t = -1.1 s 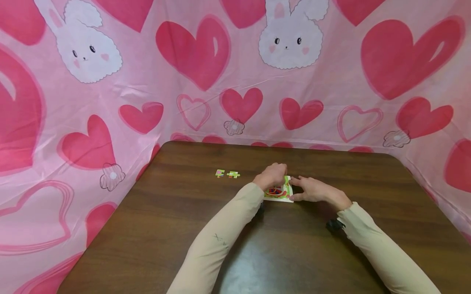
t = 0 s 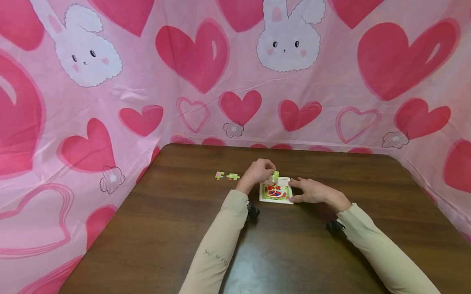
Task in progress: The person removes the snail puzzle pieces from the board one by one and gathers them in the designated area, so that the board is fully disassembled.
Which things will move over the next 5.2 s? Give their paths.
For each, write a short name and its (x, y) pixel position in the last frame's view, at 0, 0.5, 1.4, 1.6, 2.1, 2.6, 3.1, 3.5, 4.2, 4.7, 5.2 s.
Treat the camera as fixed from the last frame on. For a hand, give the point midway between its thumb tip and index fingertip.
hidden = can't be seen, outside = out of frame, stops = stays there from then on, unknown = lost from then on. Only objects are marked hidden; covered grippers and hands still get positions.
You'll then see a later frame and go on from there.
light green corner puzzle piece: (274, 176) (268, 174) (256, 173) (252, 174) (247, 175) stops
left hand: (276, 172) (269, 170) (256, 169) (253, 170) (246, 172) (245, 173) (245, 170) (250, 174) (261, 180) (266, 185) (269, 190)

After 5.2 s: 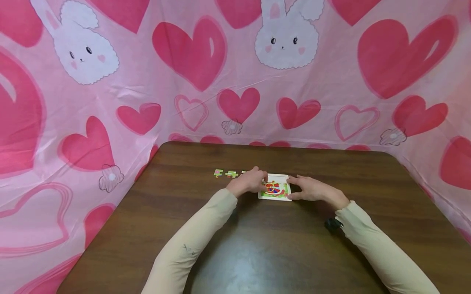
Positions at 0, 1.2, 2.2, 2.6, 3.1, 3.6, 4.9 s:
green and red-orange edge puzzle piece: (268, 185) (267, 185) (268, 184) (263, 182) (252, 183) (241, 179) (216, 181)
left hand: (267, 188) (267, 187) (270, 183) (264, 180) (254, 179) (240, 175) (215, 178)

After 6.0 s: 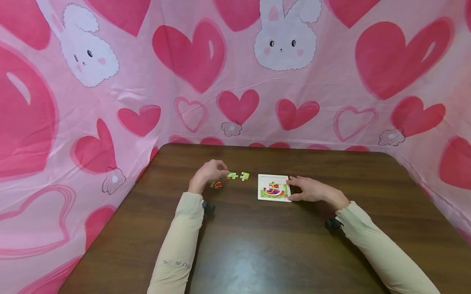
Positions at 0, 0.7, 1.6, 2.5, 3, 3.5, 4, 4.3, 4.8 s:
red, yellow and purple center puzzle piece: (274, 187) (274, 187) (274, 187) (274, 187) (275, 186) (275, 186) (275, 185) (274, 184) (262, 184)
left hand: (227, 174) (248, 171) (268, 176) (272, 188) (271, 189) (272, 188) (274, 186) (275, 184) (260, 183)

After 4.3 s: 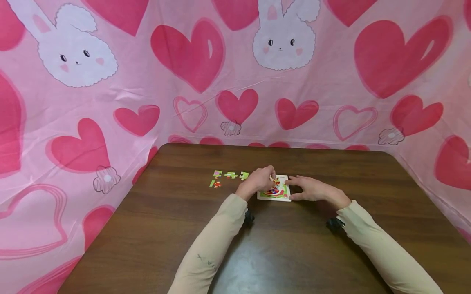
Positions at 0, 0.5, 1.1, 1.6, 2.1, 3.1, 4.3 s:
red, yellow and purple center puzzle piece: (274, 184) (261, 184) (249, 182) (238, 182) (230, 183) (229, 185) hidden
left hand: (274, 183) (260, 183) (247, 182) (236, 181) (229, 182) (227, 180) (267, 176)

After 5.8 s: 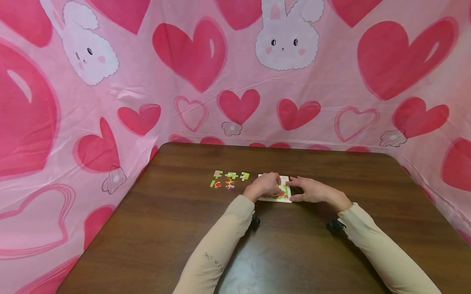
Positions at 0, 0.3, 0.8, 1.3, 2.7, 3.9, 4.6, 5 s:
green and white edge puzzle piece: (283, 188) (284, 187) (284, 187) (283, 186) (258, 185) (245, 186) (246, 187) hidden
left hand: (282, 190) (283, 190) (283, 189) (282, 189) (257, 185) (242, 184) (252, 180) (260, 183)

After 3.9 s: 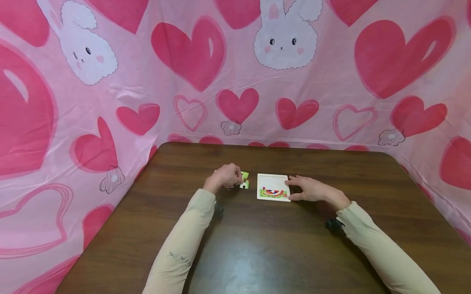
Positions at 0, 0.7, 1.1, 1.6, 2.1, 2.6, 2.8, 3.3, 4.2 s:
green corner puzzle piece with red marking: (264, 193) (264, 193) (264, 193) (264, 193) (265, 195) (265, 195) (265, 195) (264, 193) (246, 189)
left hand: (241, 183) (251, 180) (259, 182) (264, 188) (266, 193) (267, 194) (267, 191) (266, 188) (248, 185)

